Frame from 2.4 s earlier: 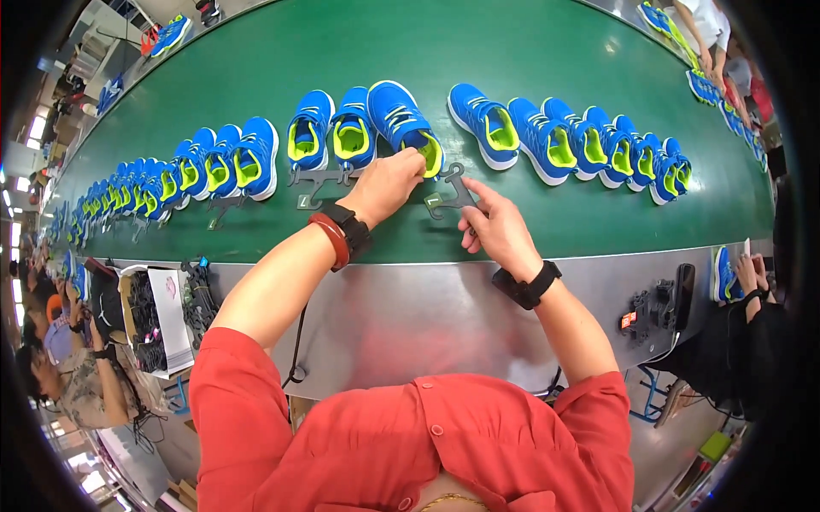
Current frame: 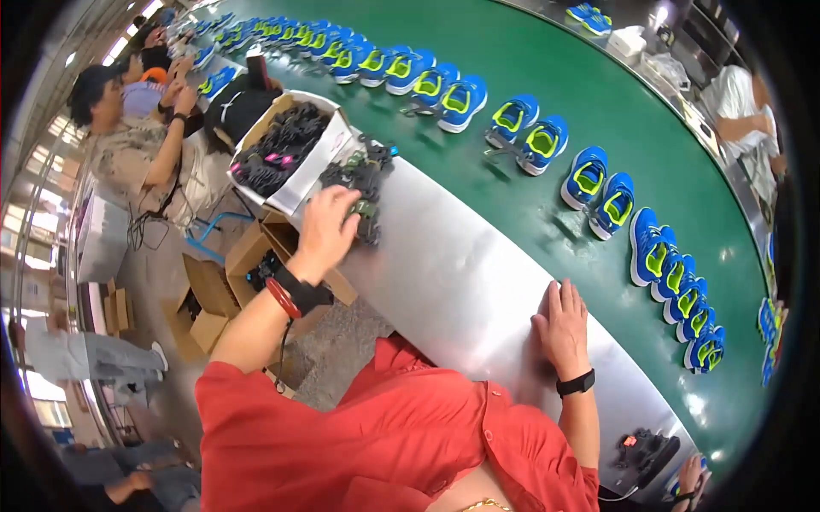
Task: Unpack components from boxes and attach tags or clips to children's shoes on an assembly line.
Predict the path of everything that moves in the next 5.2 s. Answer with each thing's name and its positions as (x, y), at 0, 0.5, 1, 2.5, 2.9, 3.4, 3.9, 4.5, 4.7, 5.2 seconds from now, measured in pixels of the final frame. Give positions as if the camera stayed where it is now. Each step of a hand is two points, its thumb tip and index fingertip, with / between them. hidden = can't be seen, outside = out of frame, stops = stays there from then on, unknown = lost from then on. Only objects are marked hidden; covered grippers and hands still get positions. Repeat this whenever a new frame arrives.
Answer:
blue and lime child's sneaker: (646, 246) (646, 246) (646, 246) (646, 246) (646, 246) (646, 246) (635, 229) (628, 228) (619, 222) (614, 223)
blue and lime child's sneaker: (665, 262) (665, 262) (665, 262) (665, 262) (665, 262) (665, 262) (665, 262) (665, 262) (650, 246) (639, 250)
black plastic shoe hanger: hidden hidden hidden hidden hidden (632, 301) (632, 288) (611, 287) (625, 265) (618, 256)
small bunch of black hangers: hidden hidden hidden (562, 348) (568, 353) (580, 371) stops
bunch of black hangers with green labels: (359, 205) (361, 216) (399, 270) (488, 315) (502, 329) stops
left hand: (357, 219)/(358, 194) (364, 249)/(351, 190) (399, 293)/(388, 243) (492, 276)/(516, 285) (565, 227)/(594, 218) (581, 252)/(602, 254) (621, 268)/(625, 260) (610, 271)/(623, 270) (613, 271)/(617, 265) (603, 253)/(607, 255)
right hand: (538, 321)/(552, 285) (546, 319)/(564, 286) (553, 326)/(570, 294) (574, 362)/(575, 360) (572, 367)/(578, 352) (631, 317)/(629, 306) (638, 302)/(640, 285) (623, 295)/(618, 281) (649, 278)/(654, 265) (631, 287)/(637, 275)

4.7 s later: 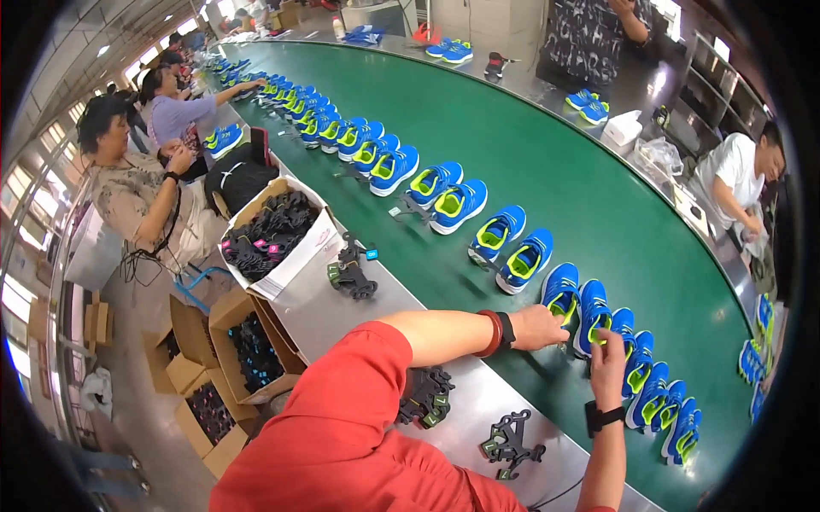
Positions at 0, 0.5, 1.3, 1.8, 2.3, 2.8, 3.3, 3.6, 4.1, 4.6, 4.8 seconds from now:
blue and lime child's sneaker: (559, 294) (552, 296) (549, 278) (546, 271) (557, 277) stops
blue and lime child's sneaker: (591, 316) (580, 321) (603, 298) (583, 300) stops
blue and lime child's sneaker: (620, 333) (620, 333) (620, 333) (620, 333) (620, 333) (600, 323) stops
black plastic shoe hanger: (565, 338) (561, 329) (554, 315) (544, 331) (554, 328) stops
black plastic shoe hanger: hidden hidden hidden hidden hidden (551, 456) (601, 399) (589, 392) (599, 376) (607, 372) (602, 366)
small bunch of black hangers: (510, 444) (510, 444) (510, 444) (510, 444) (527, 445) (570, 469) stops
left hand: (551, 344)/(557, 338) (541, 327)/(546, 329) (529, 315)/(532, 310) (501, 309)/(529, 312) (564, 342)/(585, 341) (577, 343)/(583, 341) (568, 360)/(574, 357) (572, 357)/(579, 354) stops
right hand: (594, 349)/(600, 335) (574, 359)/(581, 347) (568, 329)/(572, 323) (555, 350)/(563, 330) (516, 450)/(535, 434) (530, 457)/(536, 447) (585, 399)/(588, 384) (576, 393)/(576, 376) (618, 377)/(627, 362) (607, 377)/(615, 370) (605, 374)/(611, 365)

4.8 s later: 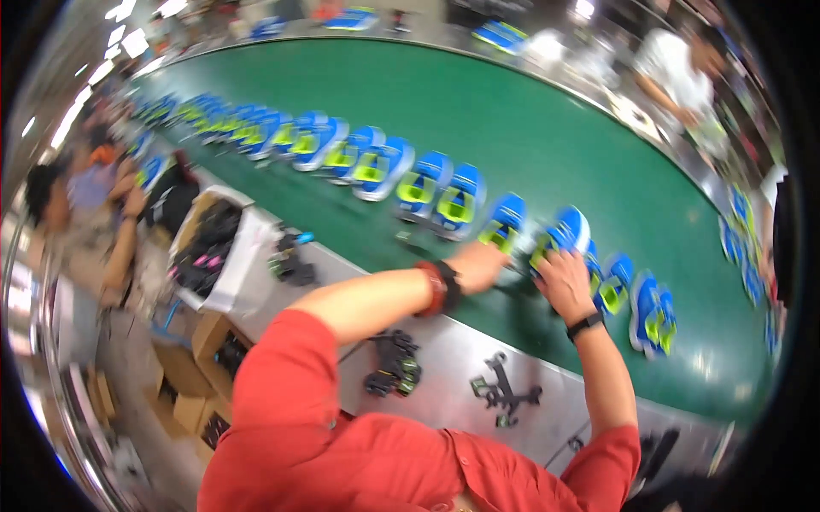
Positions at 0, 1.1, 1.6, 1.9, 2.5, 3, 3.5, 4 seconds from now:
blue and lime child's sneaker: (561, 239) (541, 240) stops
blue and lime child's sneaker: (591, 264) (591, 264) (570, 272) (563, 260) (557, 263) (554, 261) (556, 259) (544, 255)
blue and lime child's sneaker: (614, 285) (614, 285) (614, 285) (614, 285) (614, 285) (614, 285) (614, 285) (592, 277)
black plastic shoe hanger: hidden (513, 385) (518, 394) (531, 393) (556, 358) (538, 337) (538, 320) (533, 290)
left hand: (490, 269)/(505, 266) (535, 290)/(542, 286) (560, 298)/(572, 288) (537, 301)/(538, 301) (533, 307)/(538, 307) (533, 304)/(538, 302) (527, 303)/(547, 297) (515, 288)/(529, 284)
right hand: (537, 279)/(541, 268) (512, 397)/(523, 379) (513, 405)/(525, 385) (533, 388)/(538, 380) (565, 336)/(562, 335) (539, 323)/(536, 323) (540, 308)/(530, 321) (554, 304)/(561, 288)

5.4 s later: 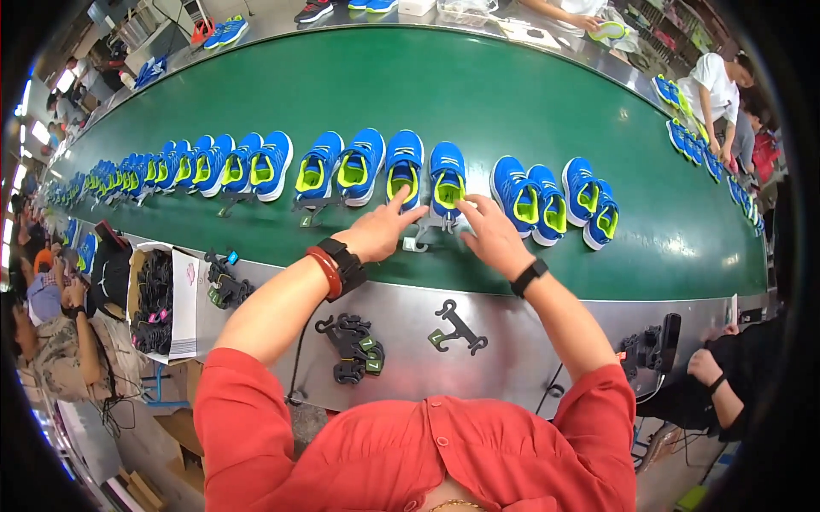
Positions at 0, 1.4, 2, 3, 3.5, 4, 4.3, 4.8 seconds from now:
blue and lime child's sneaker: (404, 168) (442, 188) stops
blue and lime child's sneaker: (446, 180) (485, 200) stops
blue and lime child's sneaker: (546, 204) (546, 204) (536, 203) (498, 189) stops
black plastic shoe hanger: (427, 230) (451, 237) stops
black plastic shoe hanger: (457, 329) (523, 274) (508, 233) (458, 223) stops
left hand: (386, 234)/(423, 210) (500, 234)/(501, 230) (487, 233)/(501, 227) (457, 246)/(488, 225) (562, 188)/(565, 174) (621, 259)/(625, 263) (558, 315)/(566, 318) (553, 320)/(567, 322)
right hand: (464, 237)/(461, 203) (530, 277)/(517, 261) (543, 245)/(541, 232) (553, 283)/(550, 273) (641, 202)/(634, 201) (686, 204)/(682, 199) (610, 353)/(595, 356) (657, 264)/(652, 263)

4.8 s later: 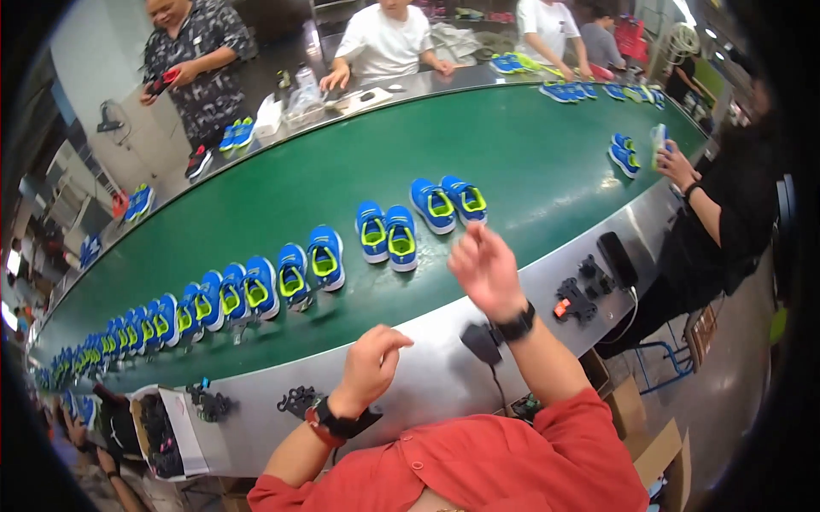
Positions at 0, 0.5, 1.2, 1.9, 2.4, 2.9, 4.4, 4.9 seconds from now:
bunch of black hangers with green labels: (301, 403) (301, 403) (363, 379) (400, 365) (437, 371) (453, 360) (517, 318) (532, 347)
left hand: (392, 346)/(406, 342) (318, 418)/(293, 388) (378, 375)/(356, 355) (397, 370)/(375, 349) (424, 381)/(409, 349) (425, 384)/(414, 353) (464, 346)/(472, 353) (502, 389)/(490, 364)
right hand: (479, 236)/(469, 239) (406, 376)/(404, 376) (392, 400)/(389, 356) (420, 384)/(416, 328) (440, 369)/(421, 346) (446, 373)/(431, 341) (487, 358)/(480, 338) (499, 337)/(495, 323)

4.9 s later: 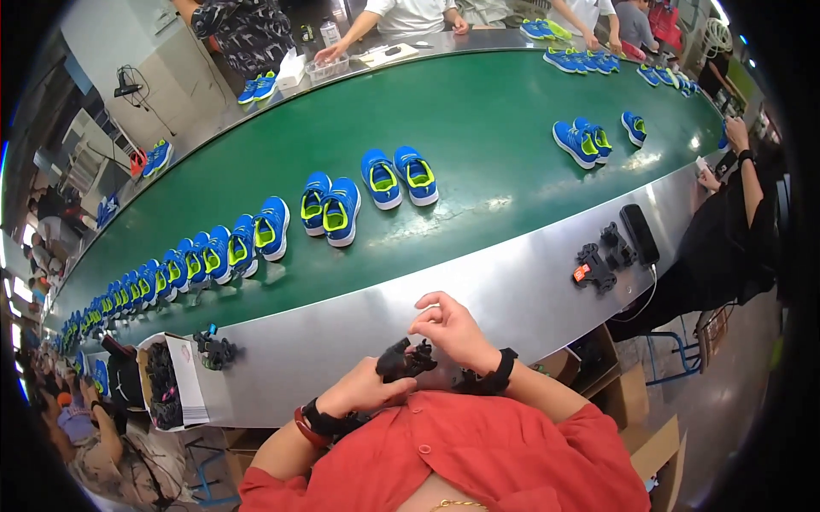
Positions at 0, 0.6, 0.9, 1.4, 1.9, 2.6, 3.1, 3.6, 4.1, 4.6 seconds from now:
blue and lime child's sneaker: (315, 202) (315, 202) (315, 202) (315, 202) (315, 202) (308, 198) (320, 193) (378, 193) (360, 198) (360, 200)
blue and lime child's sneaker: (341, 211) (341, 211) (341, 211) (341, 211) (341, 211) (335, 213) (351, 191) (409, 188) (400, 191) (400, 191)
blue and lime child's sneaker: (381, 178) (381, 178) (381, 178) (381, 178) (381, 178) (381, 178) (382, 179) (441, 180) (433, 185) (433, 185)
blue and lime child's sneaker: (415, 174) (415, 174) (415, 174) (415, 174) (415, 174) (415, 174) (413, 178) (472, 181) (462, 188) (462, 188)
black plastic shoe hanger: hidden hidden hidden hidden hidden hidden (479, 282) (452, 237) (410, 242) (395, 243)
bunch of black hangers with green labels: (405, 360) (437, 322) (439, 322) (432, 318) (491, 300) (456, 308) (463, 300) stops
left hand: (415, 385)/(412, 353) (440, 342)/(436, 321) (440, 338)/(436, 323) (437, 331)/(430, 320) (494, 323)/(483, 285) (328, 255)/(323, 228) (365, 217)/(353, 209) (386, 227)/(386, 202) (381, 233)/(380, 228) (380, 231)/(391, 212)
right hand: (416, 328)/(416, 311) (574, 321)/(577, 314) (595, 357)/(595, 359) (595, 322)/(588, 323) (488, 306)/(480, 285) (465, 316)/(468, 301) (472, 282)/(482, 279) (460, 242)/(455, 237) (415, 238)/(409, 236) (398, 235)/(392, 242)

